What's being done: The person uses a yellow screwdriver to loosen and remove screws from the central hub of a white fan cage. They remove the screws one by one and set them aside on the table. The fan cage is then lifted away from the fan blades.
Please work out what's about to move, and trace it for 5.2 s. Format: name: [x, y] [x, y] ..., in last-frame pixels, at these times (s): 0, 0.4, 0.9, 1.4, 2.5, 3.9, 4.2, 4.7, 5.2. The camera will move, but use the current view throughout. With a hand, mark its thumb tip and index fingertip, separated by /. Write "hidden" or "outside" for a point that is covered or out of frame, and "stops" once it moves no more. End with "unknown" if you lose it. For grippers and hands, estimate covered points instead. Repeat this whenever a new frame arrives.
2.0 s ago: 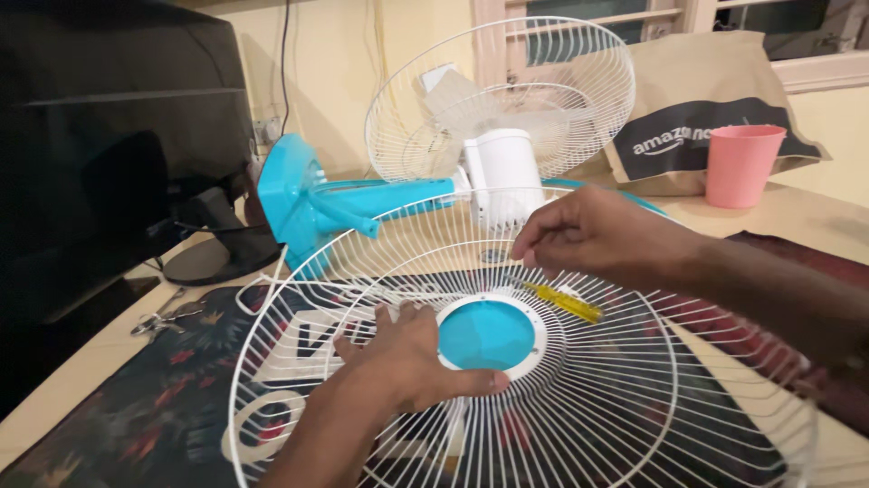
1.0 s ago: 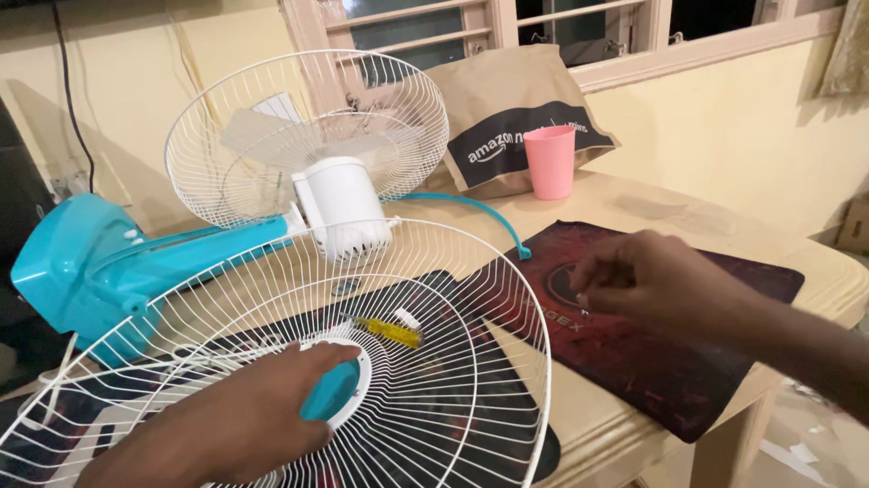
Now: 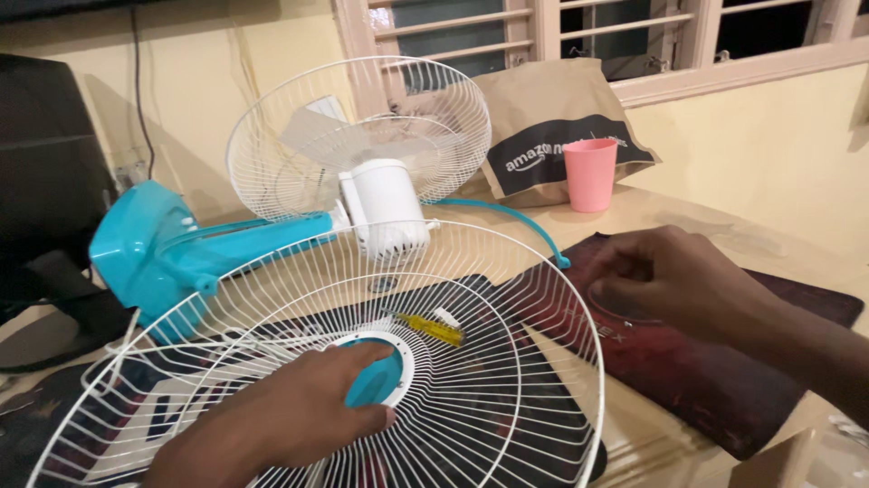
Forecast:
yellow screwdriver: [428, 327] [428, 327] [428, 327] [423, 332] [416, 293] [423, 312] [416, 315] [388, 326] [387, 322]
left hand: [389, 422]/[387, 371] [381, 420]/[373, 341] [310, 422]/[302, 346] [342, 441]/[342, 358] [399, 436]/[345, 336] unknown
right hand: [593, 290]/[599, 289] [503, 257]/[516, 263] [397, 318]/[395, 297] [448, 340]/[461, 330] [426, 284]/[425, 262] [421, 288]/[422, 256] [417, 295]/[411, 255] [379, 312]/[365, 265] [387, 295]/[358, 268]

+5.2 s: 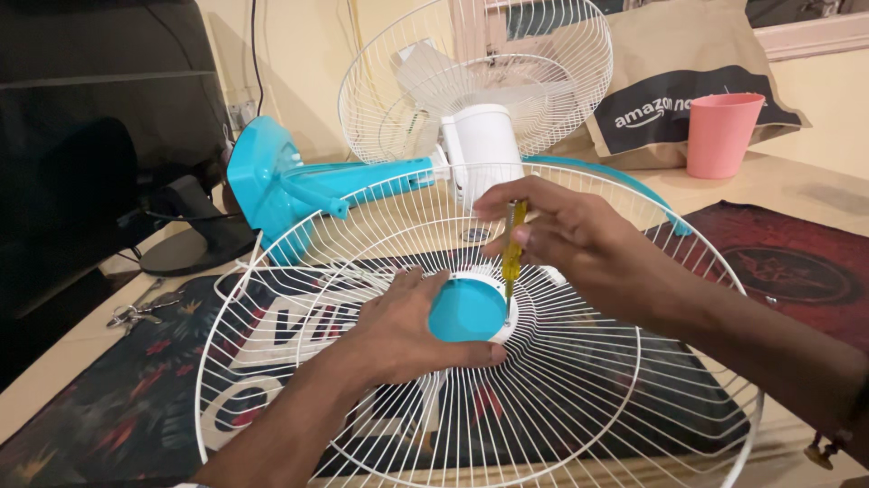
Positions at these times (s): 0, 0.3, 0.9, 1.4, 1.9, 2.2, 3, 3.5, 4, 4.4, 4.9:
yellow screwdriver: [512, 258] [522, 253] [501, 250] [491, 245] [506, 247] [514, 247] stops
right hand: [511, 234]/[481, 208] [508, 234]/[498, 194] [498, 233]/[502, 198] [481, 230]/[480, 196] [506, 229]/[496, 196] [506, 223]/[508, 194] [503, 233]/[497, 205] [516, 228]/[498, 192] [518, 223]/[512, 190] [514, 224]/[497, 197] [522, 220]/[504, 189]

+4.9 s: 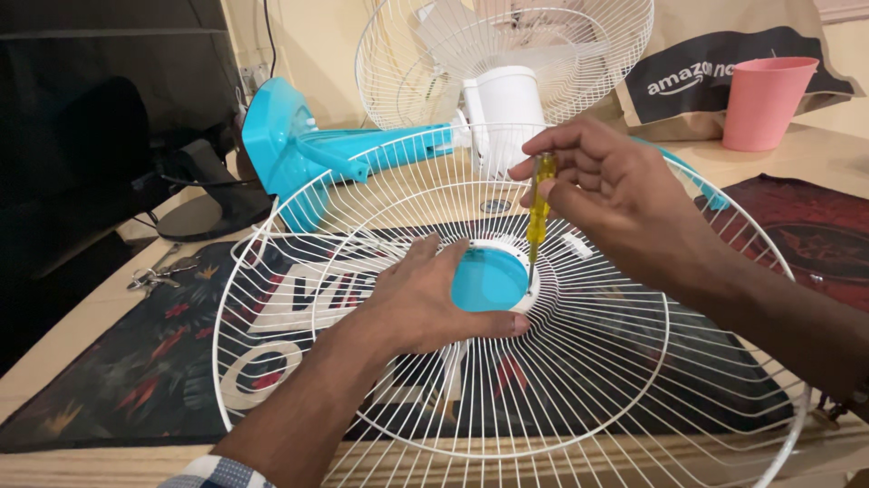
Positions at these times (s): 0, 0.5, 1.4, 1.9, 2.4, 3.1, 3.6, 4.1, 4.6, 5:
right hand: [549, 187]/[530, 154] [531, 200]/[526, 166] [543, 197]/[537, 155] [531, 197]/[534, 173] [554, 191]/[535, 162] [553, 190]/[537, 157] [538, 199]/[536, 154] [541, 193]/[532, 157] [532, 197]/[539, 159] [548, 196]/[536, 153]

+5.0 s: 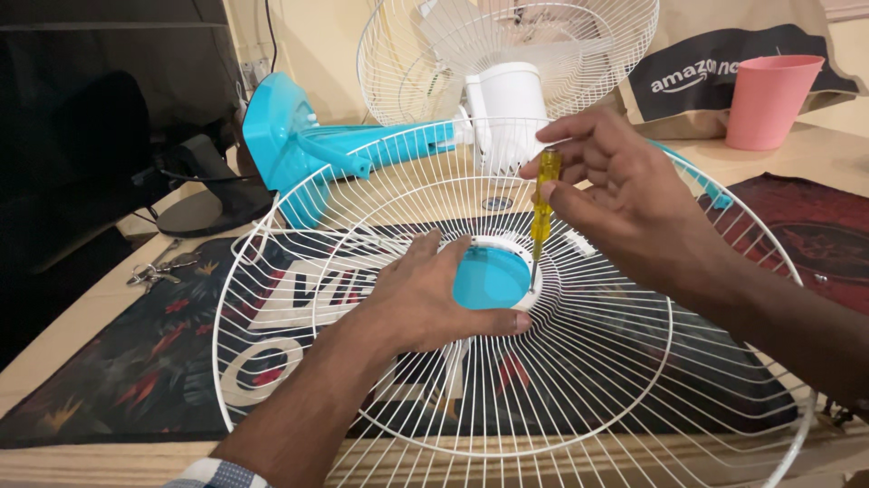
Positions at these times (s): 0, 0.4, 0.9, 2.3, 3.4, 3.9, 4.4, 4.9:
left hand: [525, 333]/[468, 249] [525, 332]/[469, 247] [526, 333]/[467, 247] [410, 254]/[408, 227] [412, 266]/[415, 237] [414, 270]/[417, 239] stops
right hand: [552, 193]/[540, 149] [537, 197]/[534, 165] [546, 189]/[528, 155] [549, 184]/[545, 151] [557, 185]/[541, 160] [564, 180]/[549, 151] [543, 185]/[546, 163] [568, 179]/[541, 158]

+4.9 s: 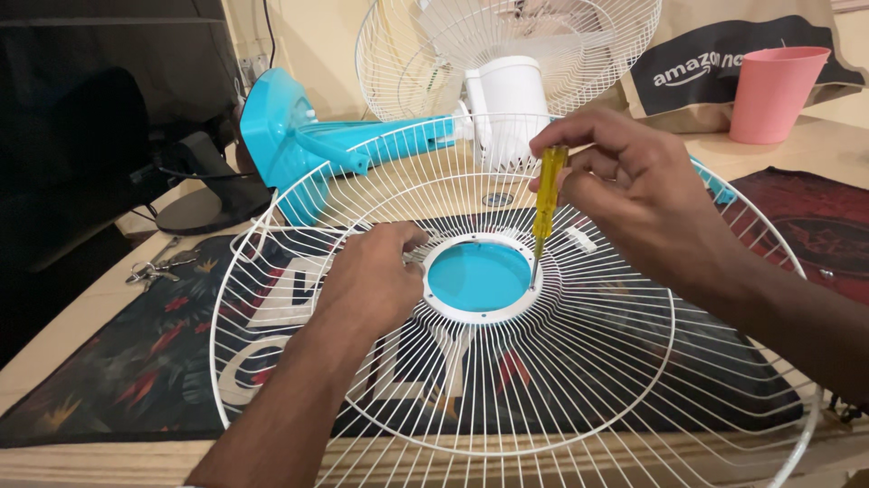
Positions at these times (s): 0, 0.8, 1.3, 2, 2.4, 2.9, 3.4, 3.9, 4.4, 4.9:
right hand: [569, 177]/[541, 156] [574, 176]/[544, 161] [558, 174]/[551, 136] [552, 179]/[546, 155] [565, 176]/[546, 161] [546, 184]/[539, 156] [568, 181]/[548, 157] [561, 179]/[548, 162] [550, 187]/[554, 151] [554, 179]/[532, 150]

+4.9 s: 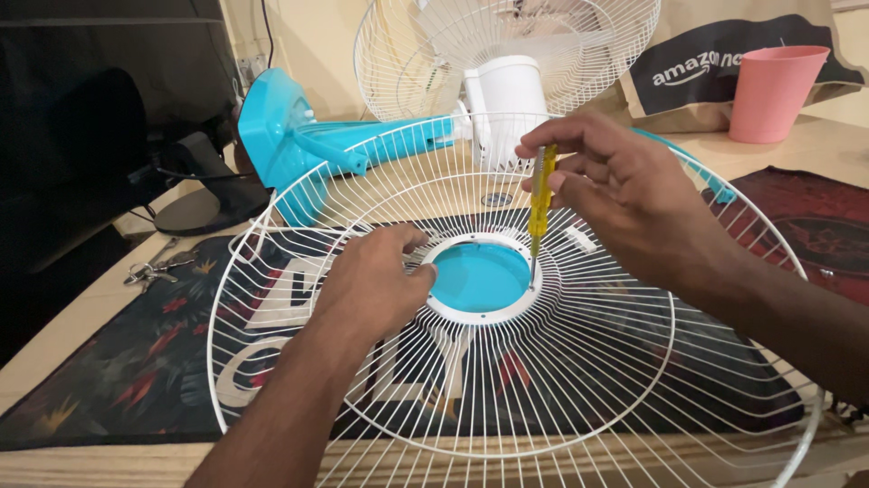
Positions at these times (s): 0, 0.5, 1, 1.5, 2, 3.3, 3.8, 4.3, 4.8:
right hand: [553, 178]/[530, 149] [538, 190]/[546, 136] [565, 190]/[533, 156] [547, 183]/[550, 150] [560, 178]/[545, 149] [566, 184]/[547, 148] [550, 188]/[546, 149] [550, 179]/[544, 160] [574, 185]/[550, 152]

